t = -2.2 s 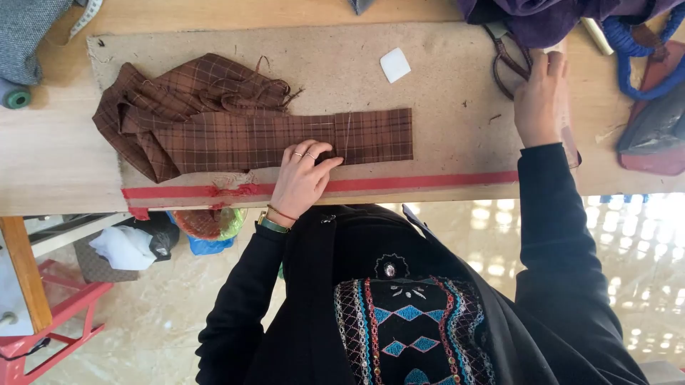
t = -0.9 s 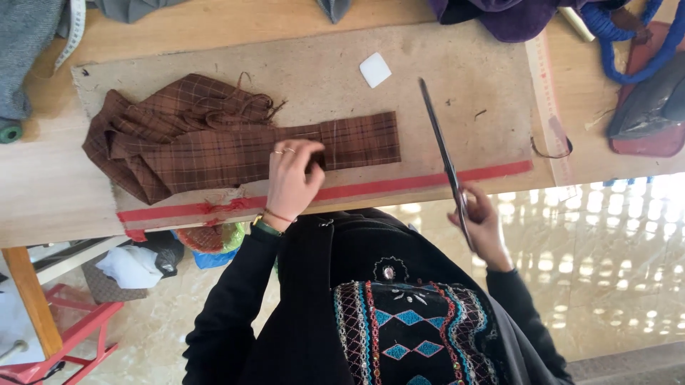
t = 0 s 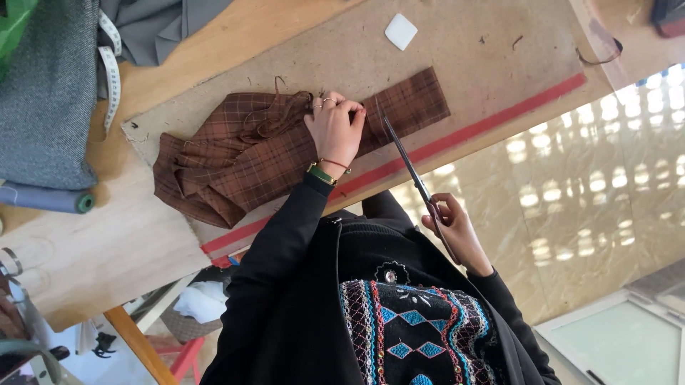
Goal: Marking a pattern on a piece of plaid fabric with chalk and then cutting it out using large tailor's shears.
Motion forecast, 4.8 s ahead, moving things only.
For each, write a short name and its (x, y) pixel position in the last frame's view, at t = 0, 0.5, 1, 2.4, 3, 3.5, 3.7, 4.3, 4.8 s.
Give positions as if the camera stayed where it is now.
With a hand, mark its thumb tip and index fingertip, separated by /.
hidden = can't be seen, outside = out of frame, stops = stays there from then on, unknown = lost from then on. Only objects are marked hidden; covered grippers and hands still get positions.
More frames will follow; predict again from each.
large tailor's shears: (420, 184) (492, 66) (491, 40) stops
left hand: (364, 114)/(359, 116) (362, 116)/(358, 119) (362, 114)/(360, 118) (355, 115)/(360, 102) (361, 146)/(367, 125) (359, 116)/(353, 110) (361, 114)/(354, 110) stops
right hand: (419, 218)/(428, 203) (488, 102)/(508, 68) (405, 132)/(406, 111) (388, 139)/(379, 124) (382, 146)/(378, 125) (380, 146)/(381, 132) (380, 146)/(382, 132) (380, 147)/(381, 132) (381, 152)/(391, 150)

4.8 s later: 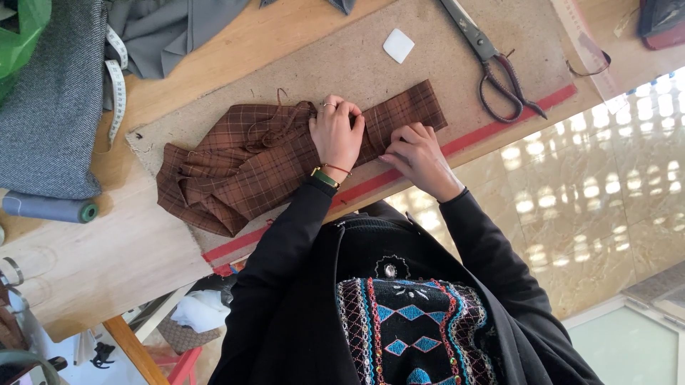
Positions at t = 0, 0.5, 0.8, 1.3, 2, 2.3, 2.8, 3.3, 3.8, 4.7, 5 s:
large tailor's shears: (487, 51) (487, 51) (487, 51) (487, 51) (486, 56) (478, 116) (413, 225) (423, 233) (407, 219) (401, 220) (399, 219)
left hand: (361, 119)/(356, 119) (360, 118)/(354, 118) (358, 118)/(357, 108) (368, 149)/(372, 126) (376, 151)/(373, 128) (376, 152)/(371, 126) (368, 141)/(372, 127) (378, 145)/(371, 126) (378, 141)/(373, 124) (367, 131)/(373, 123) (357, 130)/(372, 124)
right hand: (381, 158)/(391, 157) (379, 142)/(377, 116) (378, 138)/(380, 110) (407, 116)/(423, 87) (503, 108)/(515, 63) (467, 165)/(483, 137) (434, 253)/(416, 232) (444, 260)/(427, 238) (416, 251)/(412, 228) (408, 243)/(394, 233) (405, 239)/(390, 239)

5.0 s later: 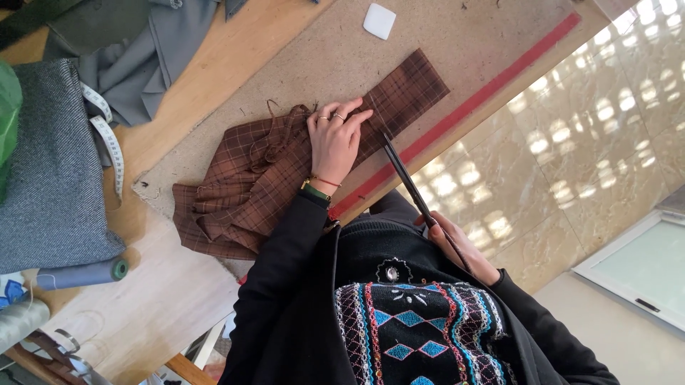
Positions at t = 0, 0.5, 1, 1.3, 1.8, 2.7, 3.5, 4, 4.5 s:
large tailor's shears: (423, 207) (421, 205) (420, 205) (418, 200) (415, 199) (405, 181) (401, 176) stops
right hand: (432, 225)/(416, 226) (426, 221)/(423, 234) (425, 221)/(421, 234) (425, 214)/(415, 225) (416, 212)/(414, 228) (411, 199)/(410, 218) (402, 195)/(410, 217) (402, 191)/(402, 212) (398, 188)/(403, 207)

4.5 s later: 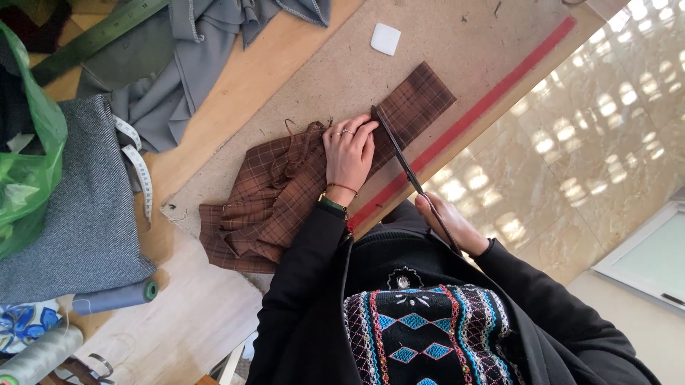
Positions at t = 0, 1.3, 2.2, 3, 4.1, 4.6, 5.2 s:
large tailor's shears: (413, 180) (501, 65) (496, 26) stops
large brown plaid fabric: (288, 190) (288, 190) (288, 190) (288, 190) (232, 143) (205, 198) (222, 216)
small folded plaid piece: hidden (414, 107) (450, 96) (472, 32) stops
left hand: (370, 134)/(377, 125) (390, 128)/(371, 115) (439, 122)/(442, 111) (350, 233)/(342, 224) (17, 308)/(3, 267) (166, 336)/(156, 306) (337, 188)/(317, 179)
right hand: (415, 195)/(420, 213) (497, 99)/(525, 74) (443, 103)/(437, 88) (391, 163)/(396, 150) outside (371, 84)/(365, 74) (361, 116)/(365, 113)

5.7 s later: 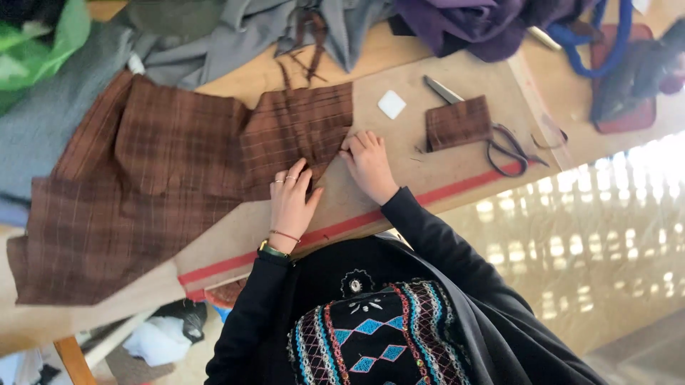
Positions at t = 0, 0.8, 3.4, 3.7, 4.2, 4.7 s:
large brown plaid fabric: (177, 171) (183, 175) (161, 173) (151, 182) (153, 188) (244, 158)
left hand: (321, 189)/(311, 174) (248, 210)/(247, 187) (145, 140)/(90, 113) (193, 245)/(176, 239) (251, 247)/(276, 235) (181, 188)/(195, 166)
right hand: (343, 153)/(346, 148) (348, 191)/(334, 175) (354, 138)/(349, 119) (322, 220)/(309, 215) (301, 208)/(304, 205) (460, 128)/(442, 106)

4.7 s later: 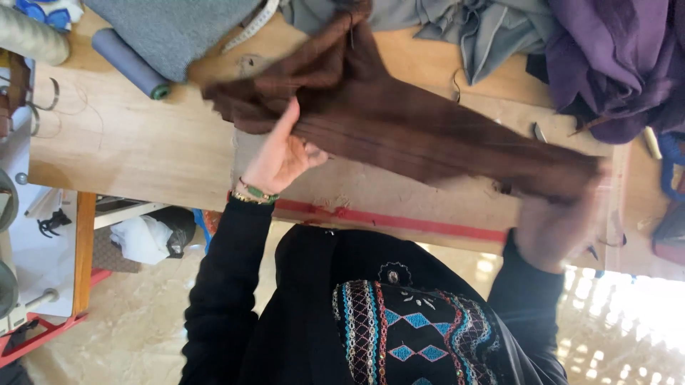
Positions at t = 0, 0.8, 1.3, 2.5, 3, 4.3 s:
large brown plaid fabric: (375, 112) (333, 15) (337, 56) (305, 85) (300, 85) (308, 86)
right hand: (599, 183)/(591, 155) (648, 11)/(627, 30) (509, 80)/(506, 67) (440, 137)/(432, 104) (414, 179)/(411, 147) (462, 154)/(458, 149)

